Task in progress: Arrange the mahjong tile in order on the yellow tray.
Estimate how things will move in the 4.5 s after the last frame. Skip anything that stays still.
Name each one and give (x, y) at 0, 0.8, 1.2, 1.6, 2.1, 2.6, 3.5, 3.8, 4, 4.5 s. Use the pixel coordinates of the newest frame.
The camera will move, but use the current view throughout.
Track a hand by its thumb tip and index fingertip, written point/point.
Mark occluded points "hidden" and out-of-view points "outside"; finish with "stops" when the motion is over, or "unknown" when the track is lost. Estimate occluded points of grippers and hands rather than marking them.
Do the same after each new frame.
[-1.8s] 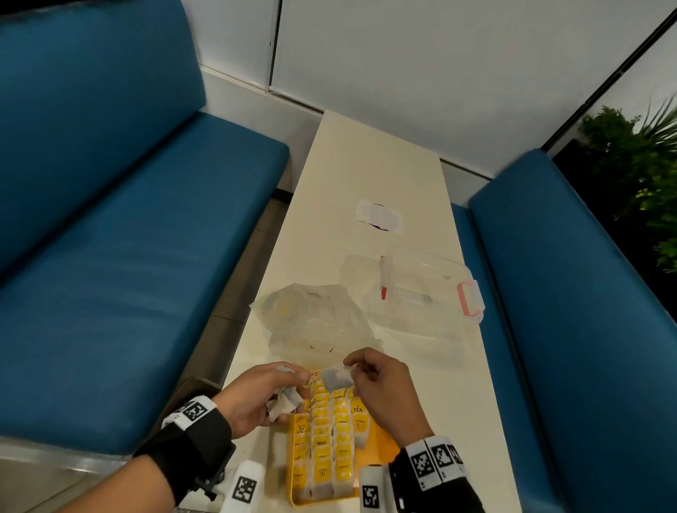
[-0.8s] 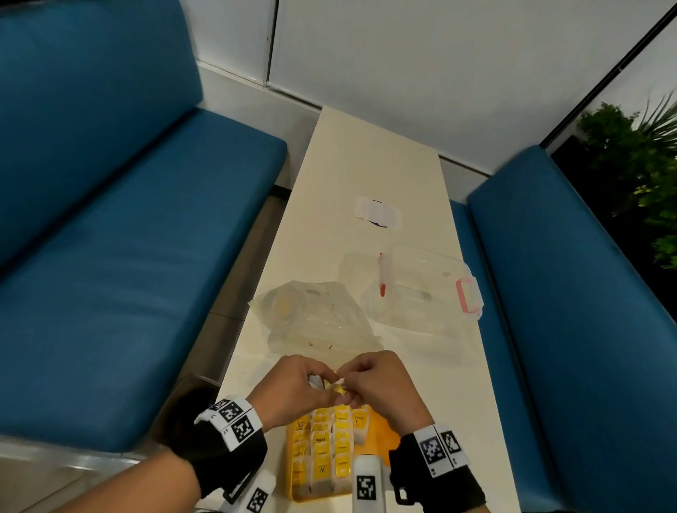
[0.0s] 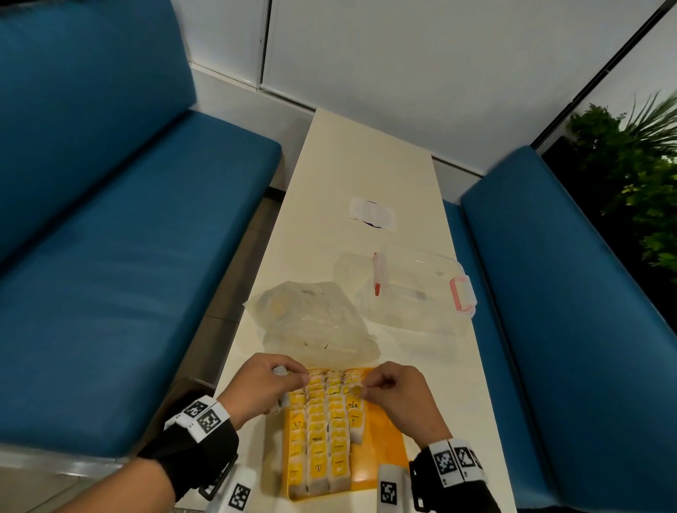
bunch of white and yellow tiles: (281, 385) (272, 389) (273, 392) (273, 391) (273, 391) (267, 400) (288, 398) (283, 398) (284, 393) (275, 398)
white tile with yellow face: (358, 391) (360, 433) hidden hidden hidden hidden hidden hidden hidden hidden
white tile with yellow face: hidden hidden hidden hidden hidden hidden (293, 377) (311, 366) (305, 363) (329, 357)
left hand: (309, 373)/(310, 375) (299, 402)/(286, 391) (297, 401)/(287, 385) (298, 400)/(287, 384) (298, 400)/(287, 385) (293, 376)/(284, 387) (297, 346)/(310, 374) (306, 366)/(307, 370) (307, 368)/(305, 367) (300, 376)/(297, 374)
right hand: (361, 396)/(366, 392) (373, 427)/(365, 425) (360, 434)/(360, 420) (362, 428)/(363, 407) (360, 419)/(356, 415) (363, 409)/(368, 388) (306, 373)/(305, 375) (321, 364)/(322, 362) (312, 370)/(314, 361) (336, 360)/(341, 363)

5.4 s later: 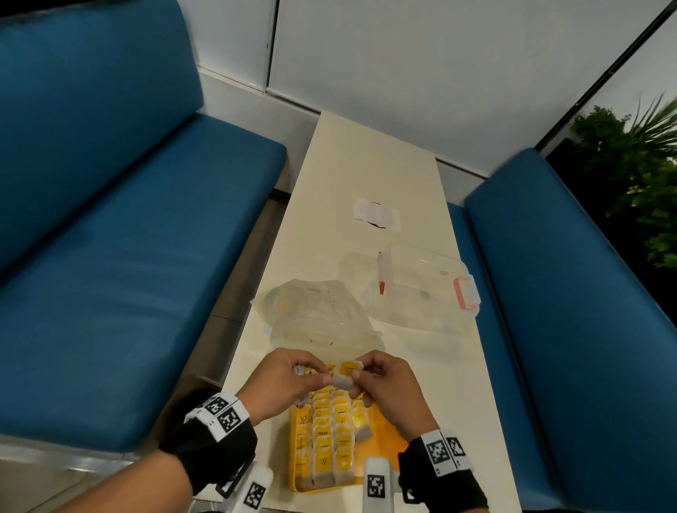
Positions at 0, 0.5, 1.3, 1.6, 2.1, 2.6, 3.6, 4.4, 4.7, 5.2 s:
bunch of white and yellow tiles: (303, 387) (274, 388) (277, 387) (278, 386) (280, 389) (283, 379) (293, 368) hidden hidden hidden
white tile with yellow face: (345, 373) (366, 433) hidden hidden hidden hidden hidden hidden hidden hidden
white tile with yellow face: hidden hidden hidden hidden hidden (297, 379) (320, 368) (370, 419) (366, 441) (362, 439)
left hand: (331, 377)/(328, 376) (298, 395)/(287, 391) (300, 395)/(295, 382) (301, 395)/(295, 382) (289, 358)/(299, 370) (291, 365)/(303, 361) (325, 380)/(318, 382) (309, 394)/(282, 399) (307, 400)/(287, 407) (307, 402)/(289, 405)
right hand: (356, 374)/(355, 375) (380, 425)/(371, 422) (372, 430)/(367, 426) (372, 428)/(365, 424) (318, 385)/(322, 381) (291, 392)/(295, 377) (326, 363)/(329, 365) (377, 421)/(377, 424) (375, 441)/(371, 440) (371, 437)/(370, 433)

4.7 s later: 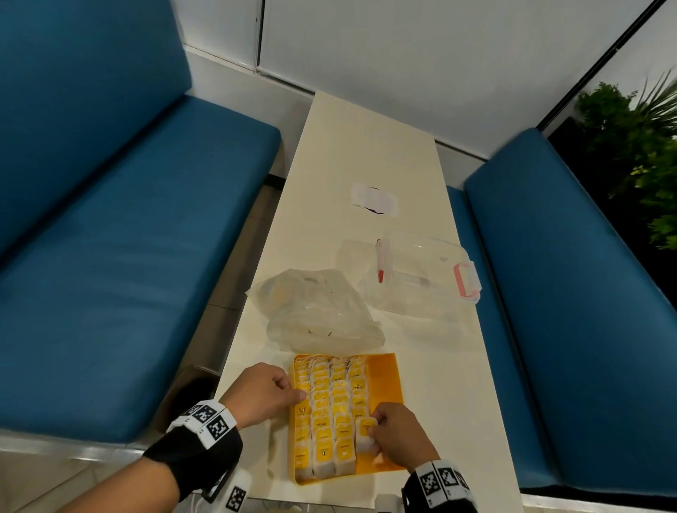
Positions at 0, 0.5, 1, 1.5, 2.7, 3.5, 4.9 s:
bunch of white and yellow tiles: hidden hidden hidden (278, 383) (295, 389) hidden (277, 379)
white tile with yellow face: hidden hidden hidden hidden (325, 370) (360, 378) (355, 433)
left hand: (305, 392)/(285, 400) (306, 394)/(288, 398) (305, 396)/(288, 398) (291, 331)/(304, 356) (316, 367)/(321, 369) (316, 367)/(310, 366) (299, 395)/(288, 372)
right hand: (375, 431)/(371, 430) (371, 426)/(370, 423) (363, 423)/(365, 413) (347, 381)/(345, 375) (338, 367)/(338, 358) (364, 372)/(370, 375) (365, 440)/(357, 433)

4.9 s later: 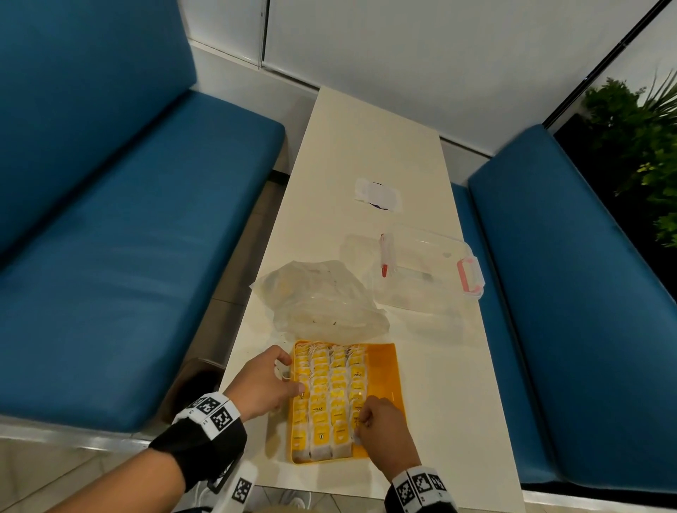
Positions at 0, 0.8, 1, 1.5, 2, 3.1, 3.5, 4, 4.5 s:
bunch of white and yellow tiles: (281, 370) (303, 379) (307, 378) (316, 352) (315, 344) hidden hidden hidden hidden
white tile with yellow face: hidden hidden hidden hidden (332, 342) (364, 437) (360, 441) (360, 461) (360, 461)
white tile with yellow face: hidden hidden hidden hidden hidden (300, 367) (302, 367) (330, 369) (365, 351)
left hand: (304, 386)/(292, 364) (312, 325)/(327, 338) (329, 344)/(329, 347) (320, 347)/(324, 348) (322, 342)/(326, 340) (308, 371)/(306, 372) (308, 370)/(305, 372) (336, 382)/(334, 379) (316, 361)/(295, 366)
right hand: (368, 431)/(360, 424) (313, 363)/(315, 361) (317, 359)/(322, 358) (337, 366)/(335, 344) (327, 354)/(337, 343) (376, 435)/(364, 424) (362, 443)/(367, 411) (348, 373)/(330, 365) (378, 356)/(375, 353)

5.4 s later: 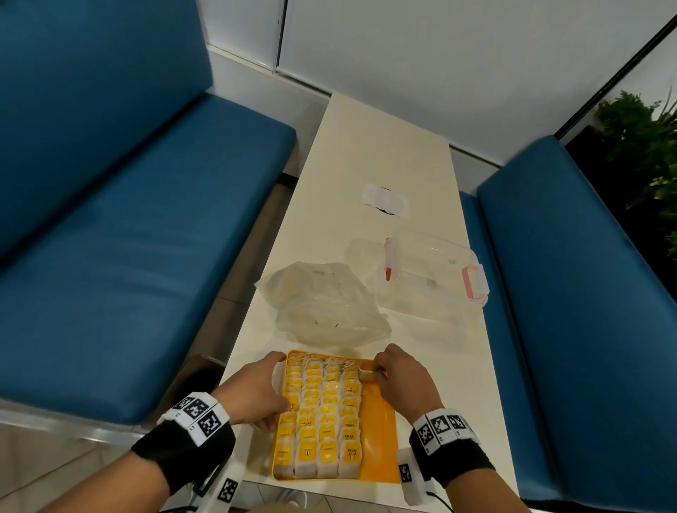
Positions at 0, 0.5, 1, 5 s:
translucent plastic bag: (324, 304) (324, 304) (324, 304) (305, 284)
left hand: (290, 406)/(292, 356) (288, 414)/(293, 364) (300, 337)/(299, 330) unknown
right hand: (375, 367)/(374, 368) (374, 369)/(377, 369) (363, 343)/(388, 323) (356, 292)/(352, 283)

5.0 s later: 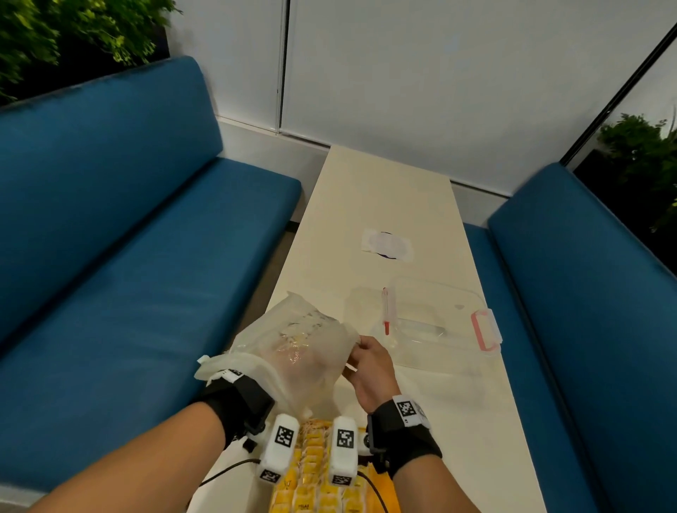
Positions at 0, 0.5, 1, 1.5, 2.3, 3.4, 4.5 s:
translucent plastic bag: (288, 350) (287, 333) (284, 343) (289, 348) (298, 363) stops
bunch of white and yellow tiles: hidden hidden (302, 361) (283, 389) (291, 424) (287, 431) (300, 433)
white tile with yellow face: hidden hidden hidden hidden (317, 440) (384, 487) (375, 453)
right hand: (349, 352)/(345, 342) (288, 368)/(291, 356) (315, 344)/(310, 341) (338, 330)/(335, 328) (319, 441)/(327, 412) (394, 464)/(386, 468) (378, 433)/(388, 428)

